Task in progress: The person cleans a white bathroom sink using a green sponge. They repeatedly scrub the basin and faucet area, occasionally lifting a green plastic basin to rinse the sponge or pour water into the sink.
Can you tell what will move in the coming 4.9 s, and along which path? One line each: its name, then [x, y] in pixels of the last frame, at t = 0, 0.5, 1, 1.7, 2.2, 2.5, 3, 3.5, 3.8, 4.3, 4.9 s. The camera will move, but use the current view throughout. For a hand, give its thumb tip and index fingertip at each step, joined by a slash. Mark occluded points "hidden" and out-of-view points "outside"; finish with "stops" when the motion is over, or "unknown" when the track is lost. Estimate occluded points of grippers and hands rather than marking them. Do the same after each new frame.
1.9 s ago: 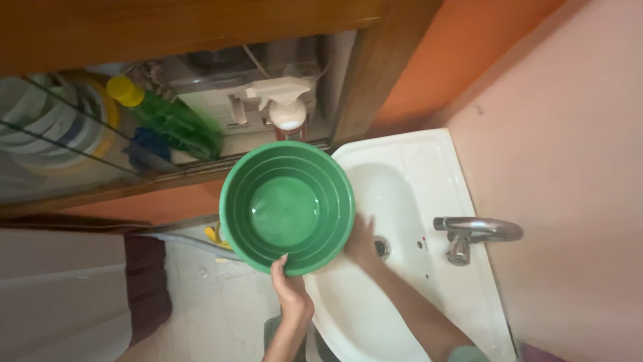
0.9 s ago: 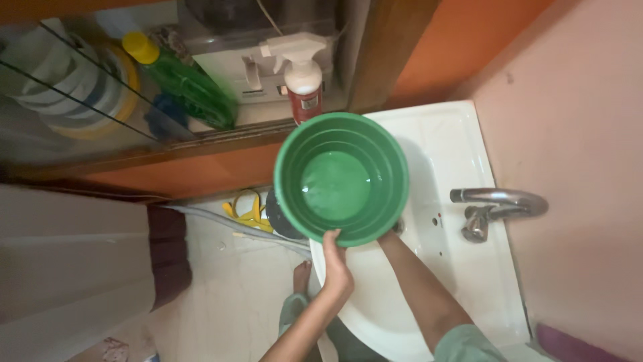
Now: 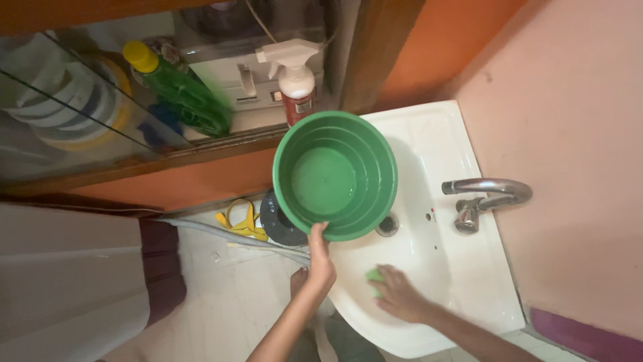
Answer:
green plastic basin: [335, 176] [315, 184] [294, 191] [283, 197] [276, 203] [284, 203] [307, 195] [312, 193] [309, 194] [279, 196] [247, 228]
green sponge: [376, 281] hidden hidden [338, 265] [345, 277] [419, 273] [398, 286] [375, 300] [364, 292] [343, 278] [415, 147]
left hand: [319, 230]/[325, 222] [311, 248]/[312, 236] [298, 248]/[307, 238] [290, 250]/[296, 243] [285, 254]/[292, 247] [289, 253]/[295, 247] [305, 248]/[312, 240] [308, 243]/[316, 234] [304, 244]/[312, 236] [283, 246]/[291, 239] [259, 284]/[266, 266]
right hand: [375, 301]/[368, 278] [374, 204]/[375, 185] [329, 232]/[329, 235] [331, 276]/[337, 259] [350, 288]/[347, 271] [421, 290]/[415, 279] [403, 307]/[400, 290] [373, 311]/[372, 289] [347, 252]/[362, 235] [339, 292]/[340, 269] [422, 135]/[440, 127]

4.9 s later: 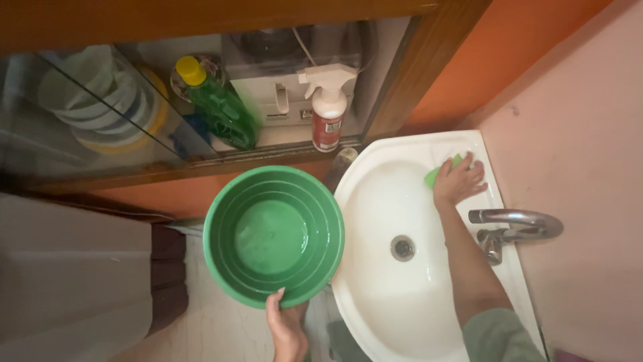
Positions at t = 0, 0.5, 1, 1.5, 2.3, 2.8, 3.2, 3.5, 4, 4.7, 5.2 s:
green plastic basin: [273, 237] [299, 241] [437, 187] [462, 141] stops
green sponge: [441, 173] [445, 184] [440, 195] [436, 205] [429, 234] hidden hidden hidden [449, 304] [391, 287] [407, 264]
left hand: [278, 294]/[286, 278] [297, 304]/[300, 291] [396, 223]/[401, 219] [428, 154]/[410, 155] [371, 244]/[369, 204] [369, 242]/[361, 221] [373, 240]/[361, 222] [371, 243]/[359, 225] [370, 242]/[358, 223] [368, 236]/[357, 224] [368, 236]/[356, 222]
right hand: [449, 161]/[468, 155] [449, 169]/[463, 169] [438, 207]/[457, 194] [426, 205]/[447, 184] [412, 250]/[418, 230] [395, 284]/[401, 285] [367, 295]/[370, 298] [383, 277]/[405, 272] [399, 305]/[418, 282] [371, 297]/[384, 279] [388, 276]/[407, 253]

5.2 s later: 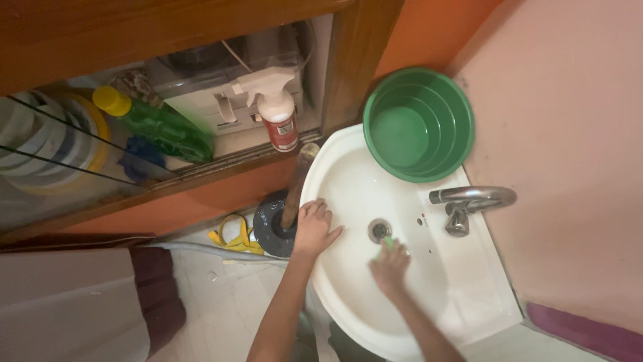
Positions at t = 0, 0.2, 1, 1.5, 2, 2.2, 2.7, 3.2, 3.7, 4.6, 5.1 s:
green sponge: [387, 246] [331, 257] [372, 230] [389, 244] [400, 278] [371, 242] [396, 266] [428, 294] [415, 311] [468, 278] [460, 236]
left hand: [341, 228]/[328, 216] [343, 229]/[329, 216] [343, 226]/[330, 210] [342, 224]/[330, 212] [340, 225]/[329, 213] [340, 223]/[329, 212] [341, 224]/[330, 215] [364, 287]/[352, 271] [364, 280]/[352, 269] stops
right hand: [370, 261]/[385, 236] [330, 270]/[335, 243] [366, 251]/[362, 233] [368, 255]/[386, 236] [383, 303]/[390, 279] [346, 254]/[366, 237] [399, 287]/[400, 285] [420, 314]/[418, 291] [415, 328]/[410, 307] [459, 296]/[467, 273] [448, 243]/[464, 229]

